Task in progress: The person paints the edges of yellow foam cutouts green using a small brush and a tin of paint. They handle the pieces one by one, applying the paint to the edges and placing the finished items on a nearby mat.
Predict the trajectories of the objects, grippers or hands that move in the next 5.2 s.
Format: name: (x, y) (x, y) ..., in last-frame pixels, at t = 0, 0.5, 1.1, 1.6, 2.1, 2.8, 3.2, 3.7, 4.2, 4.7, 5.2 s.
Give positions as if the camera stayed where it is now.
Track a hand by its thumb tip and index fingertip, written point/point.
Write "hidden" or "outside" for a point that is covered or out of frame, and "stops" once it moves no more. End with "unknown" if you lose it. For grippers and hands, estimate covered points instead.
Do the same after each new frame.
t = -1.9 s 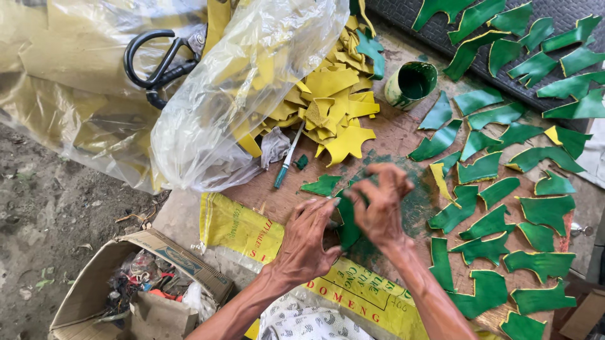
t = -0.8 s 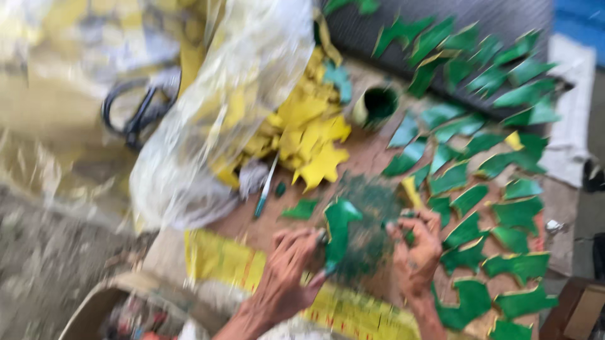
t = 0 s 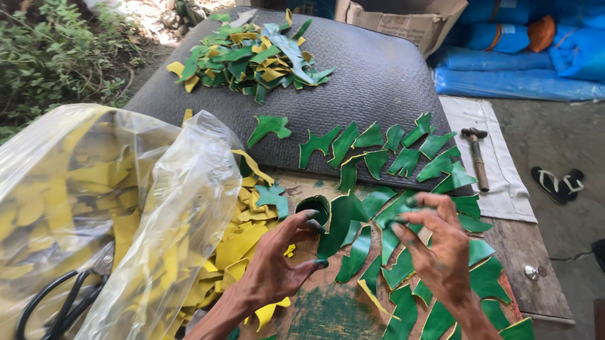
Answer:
curved green foam cutout: (340, 222) (350, 143) (404, 87) (400, 90) (393, 100) (393, 100) (393, 100) hidden hidden hidden hidden
small green foam cutout: (270, 337) (270, 337) (270, 337) (270, 337) (270, 337) (270, 337) (305, 335) (305, 339) outside stops
small green paint sponge: (397, 221) (388, 176) (432, 169) (428, 170) (442, 212) (355, 329) outside outside outside outside outside
left hand: (324, 267)/(316, 211) (337, 173)/(342, 132) (402, 105)/(401, 81) (395, 112)/(392, 90) (281, 55)/(289, 57) outside outside outside outside outside outside
right hand: (395, 229)/(401, 219) (389, 182)/(395, 171) (430, 173)/(438, 165) (428, 174)/(435, 167) (440, 215)/(446, 207) (355, 338)/(359, 325) outside outside outside outside outside

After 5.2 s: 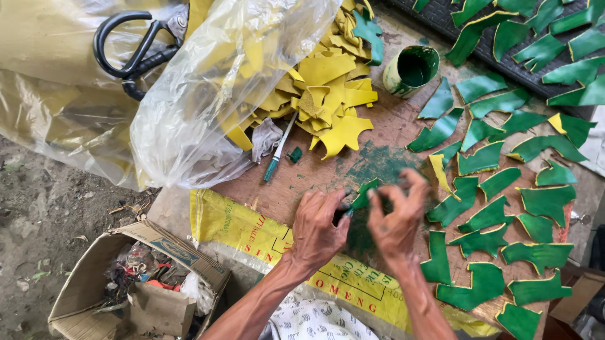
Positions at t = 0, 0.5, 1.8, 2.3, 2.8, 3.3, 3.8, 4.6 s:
small green paint sponge: (373, 200) (371, 205) (378, 188) (363, 208) (388, 186) (394, 177) (398, 182) (433, 185)
right hand: (371, 194)/(382, 192) (367, 209)/(375, 207) (371, 195)/(380, 190) (357, 213)/(366, 211) (377, 185)/(388, 184) (382, 176)/(392, 174) (387, 183)/(399, 182) (428, 189)/(440, 186)

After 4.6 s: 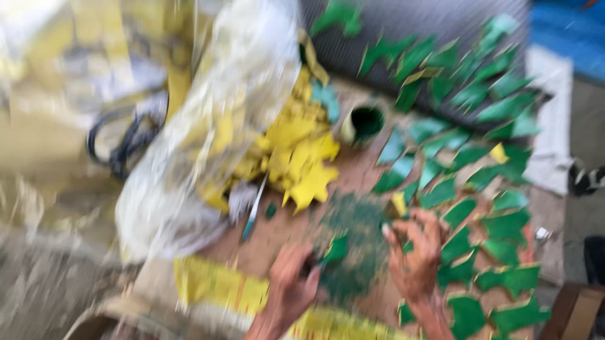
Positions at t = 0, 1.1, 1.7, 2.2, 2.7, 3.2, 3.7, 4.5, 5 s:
small green foam cutout: (336, 249) (480, 43) (470, 51) stops
branched green foam cutout: (337, 17) (337, 17) (337, 17) (355, 34) outside (347, 233) (335, 242) (344, 251) (342, 246)
small green paint sponge: (391, 228) (434, 227) (444, 236) (458, 227) (453, 231) (440, 215) (403, 224) (382, 137) (369, 135)
left hand: (315, 269)/(312, 252) (468, 48)/(471, 36) (460, 40)/(464, 31) (337, 44)/(340, 21) (362, 7)/outside (328, 272)/(323, 244) (306, 284)/(301, 262) (309, 294)/(306, 273) (310, 289)/(308, 271)
right hand: (388, 232)/(397, 228) (431, 229)/(435, 220) (445, 238)/(447, 236) (456, 230)/(454, 226) (452, 235)/(454, 230) (441, 221)/(444, 208) (408, 230)/(408, 217) (378, 145)/(382, 135) (372, 138)/(367, 126)

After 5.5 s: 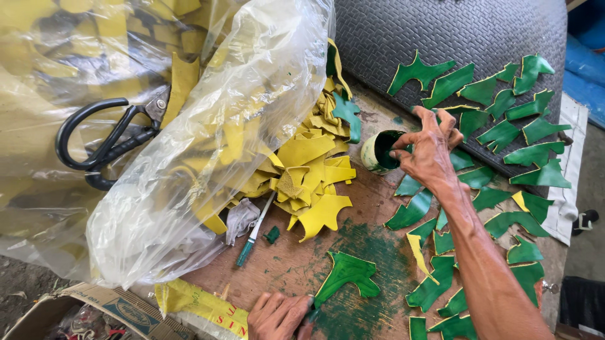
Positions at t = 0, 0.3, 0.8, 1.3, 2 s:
small green paint sponge: (393, 153) (390, 153) (396, 149) (397, 144) (365, 279)
right hand: (392, 159)/(394, 149) (394, 157)/(391, 144) (393, 157)/(398, 151) (397, 153)/(401, 145) (359, 284)/(365, 274)

